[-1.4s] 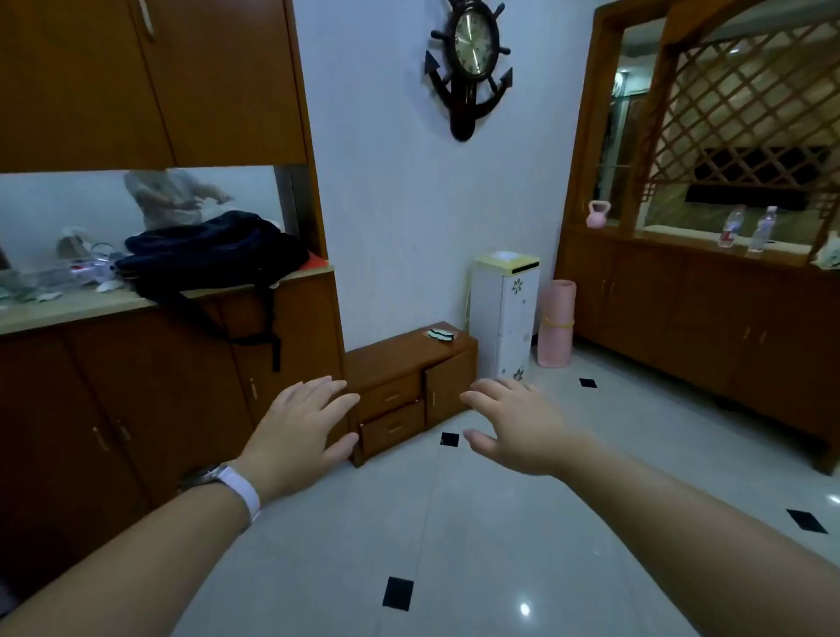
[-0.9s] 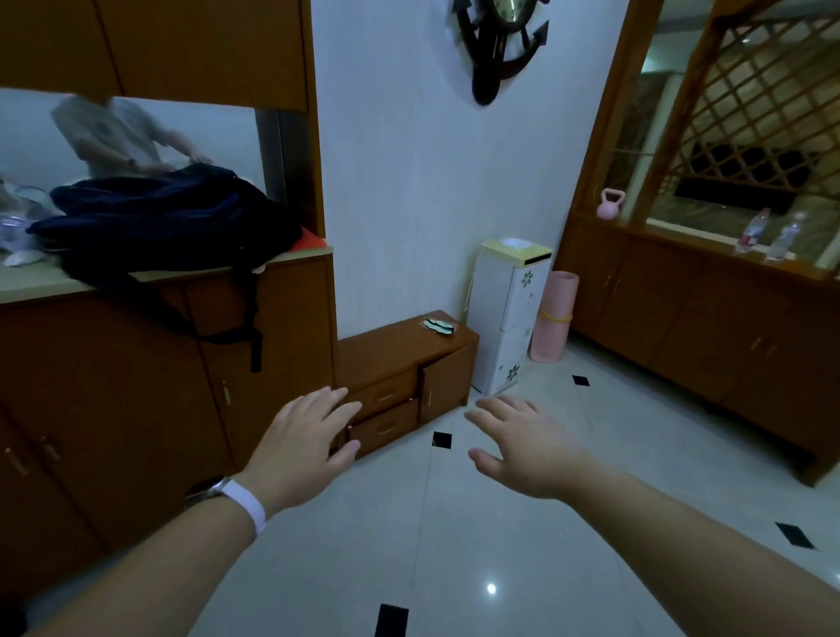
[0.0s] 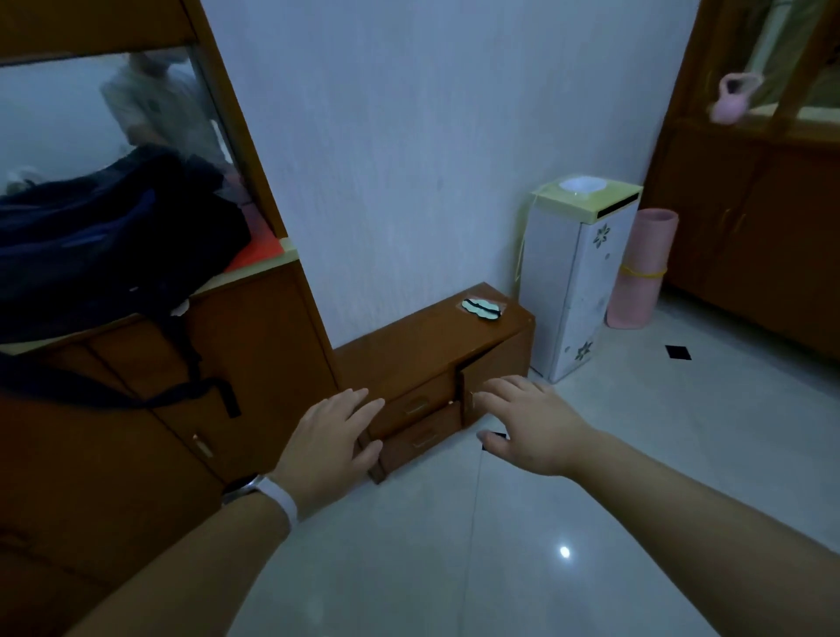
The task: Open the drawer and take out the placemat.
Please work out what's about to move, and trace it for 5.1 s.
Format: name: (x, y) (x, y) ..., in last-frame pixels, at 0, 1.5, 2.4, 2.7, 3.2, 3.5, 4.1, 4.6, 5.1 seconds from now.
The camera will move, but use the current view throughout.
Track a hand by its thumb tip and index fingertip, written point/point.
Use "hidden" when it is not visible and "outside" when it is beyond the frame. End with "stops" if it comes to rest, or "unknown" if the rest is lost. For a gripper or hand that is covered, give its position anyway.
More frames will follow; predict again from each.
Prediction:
wooden drawer with brass handle: (416, 405) (416, 405) (416, 405) (413, 400) (418, 404) (421, 409) (433, 427) stops
left hand: (381, 439)/(381, 395) (374, 362)/(374, 353) (398, 396)/(393, 381) stops
right hand: (478, 431)/(474, 398) (417, 358)/(421, 356) (416, 412)/(414, 407) (411, 416)/(409, 410) (415, 423)/(413, 418) (425, 433)/(424, 431) (438, 454)/(440, 451) (441, 458)/(442, 454) (437, 418)/(434, 414)

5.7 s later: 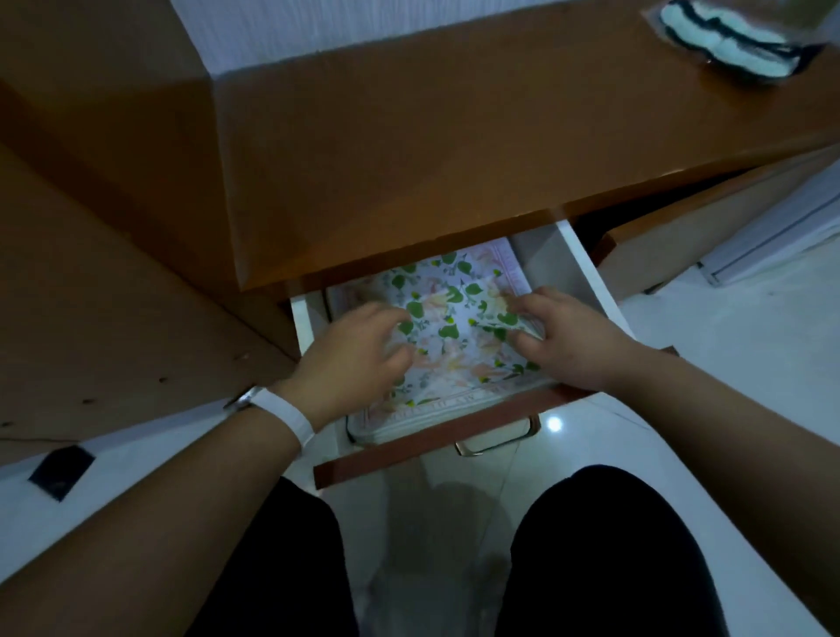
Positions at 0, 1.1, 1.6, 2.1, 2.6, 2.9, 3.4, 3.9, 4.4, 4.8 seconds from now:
pink-bordered lily print placemat: (446, 328) (453, 329) (447, 333) (447, 329) (451, 320) (458, 302) (534, 366) (528, 454) (507, 438) (511, 422)
stack of white rose print placemats: hidden hidden hidden hidden hidden hidden hidden hidden (532, 265) (538, 238)
left hand: (416, 338)/(412, 307) (412, 384)/(367, 387) (413, 390)/(373, 390) (399, 396)/(379, 372) (399, 388)/(383, 358) (380, 383)/(374, 333) (430, 540)/(415, 468) outside/(352, 567) (416, 491)/(398, 468) (420, 474)/(392, 450)
right hand: (508, 330)/(508, 303) (532, 368)/(552, 337) (515, 354)/(551, 336) (534, 349)/(539, 314) (553, 339)/(542, 301) (585, 331)/(566, 282) (746, 401)/(718, 287) (777, 559)/(712, 474) (630, 430)/(608, 402) (632, 409)/(616, 375)

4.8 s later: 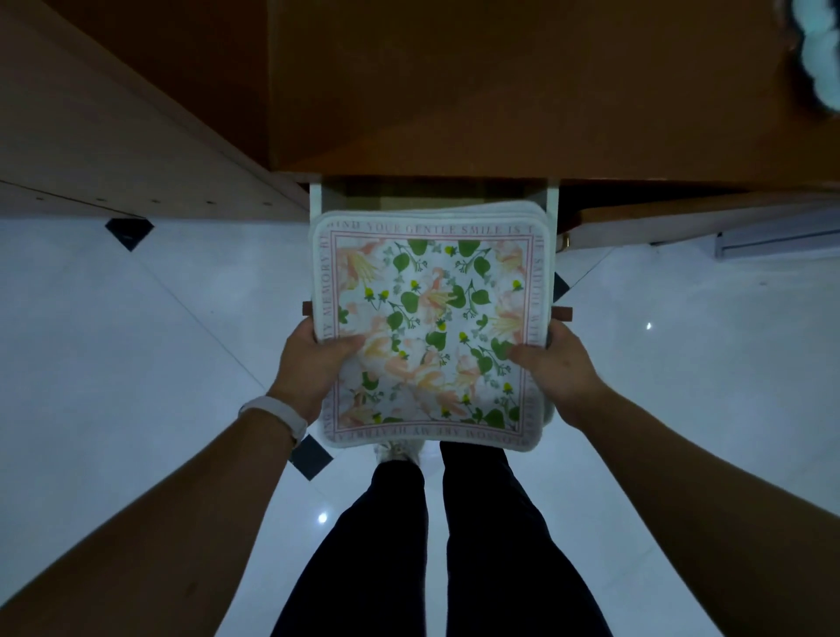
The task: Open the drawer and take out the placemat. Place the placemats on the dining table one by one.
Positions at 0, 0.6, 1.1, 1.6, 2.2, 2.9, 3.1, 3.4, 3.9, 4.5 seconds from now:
pink-bordered lily print placemat: (430, 328) (463, 329) outside hidden hidden hidden hidden hidden hidden hidden
stack of white rose print placemats: (505, 208) (680, 78) hidden hidden hidden hidden hidden hidden hidden hidden
left hand: (362, 340)/(352, 319) (337, 323)/(328, 284) (345, 534)/(360, 402) unknown
right hand: (504, 348)/(513, 324) (602, 366)/(625, 334) outside unknown

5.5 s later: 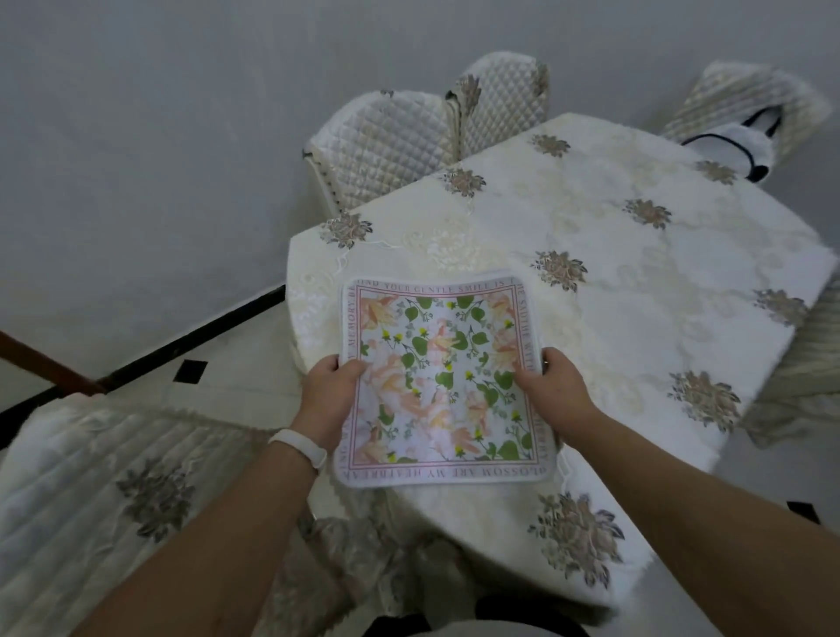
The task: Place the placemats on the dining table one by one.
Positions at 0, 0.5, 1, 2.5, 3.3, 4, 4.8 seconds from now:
pink-bordered lily print placemat: (442, 378) (452, 372) (455, 372) (493, 397) (752, 499) outside outside
left hand: (365, 364)/(369, 362) (383, 350)/(386, 349) (376, 373)/(371, 362) (422, 383)/(429, 372) (657, 457)/(663, 446) outside outside
right hand: (514, 367)/(523, 364) (530, 369)/(538, 359) (531, 385)/(528, 377) (570, 420)/(572, 419) outside outside outside

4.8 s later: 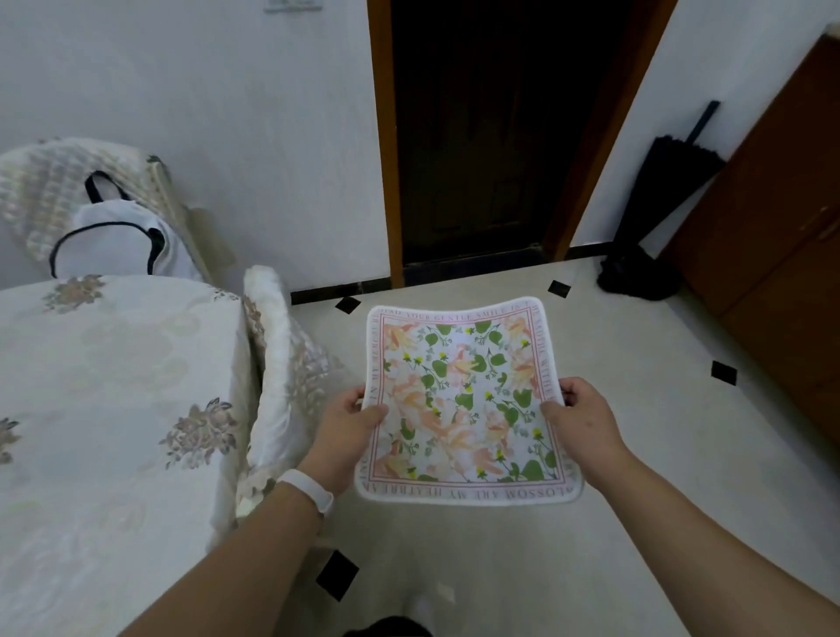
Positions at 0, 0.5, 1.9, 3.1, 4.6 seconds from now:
pink-bordered lily print placemat: (463, 401) (472, 325) (347, 195) (260, 155) (74, 254)
left hand: (382, 411)/(387, 399) (405, 330)/(408, 323) (301, 203)/(300, 199) (229, 174)/(224, 174) (83, 295)/(73, 299)
right hand: (548, 402)/(545, 396) (542, 321)/(539, 316) (396, 186)/(392, 181) (286, 139)/(282, 138) (75, 218)/(70, 220)

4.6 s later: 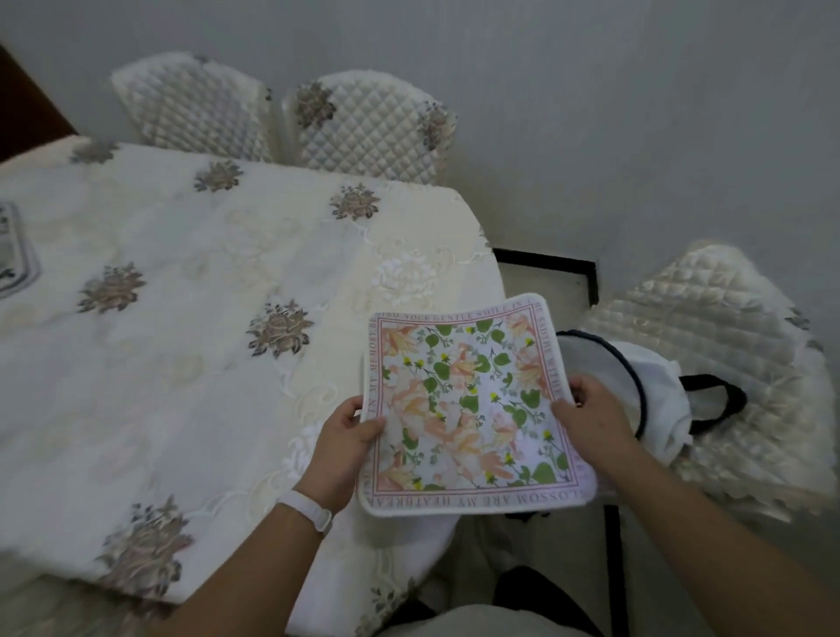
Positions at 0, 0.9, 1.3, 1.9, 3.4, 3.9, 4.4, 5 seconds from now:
pink-bordered lily print placemat: (470, 405) (432, 348) (425, 346) (422, 348) (416, 360) (418, 349) stops
left hand: (381, 422)/(383, 409) (395, 421)/(391, 400) (408, 422)/(408, 411) (404, 425)/(399, 418) (375, 345)/(348, 324) (396, 370)/(365, 355) (385, 365)/(346, 349) (471, 400)/(427, 373)
right hand: (555, 399)/(554, 391) (479, 294)/(476, 293) (455, 280)/(444, 274) (458, 281)/(441, 269) (368, 303)/(357, 278) (398, 357)/(379, 338) (456, 310)/(452, 286) (468, 362)/(451, 338)

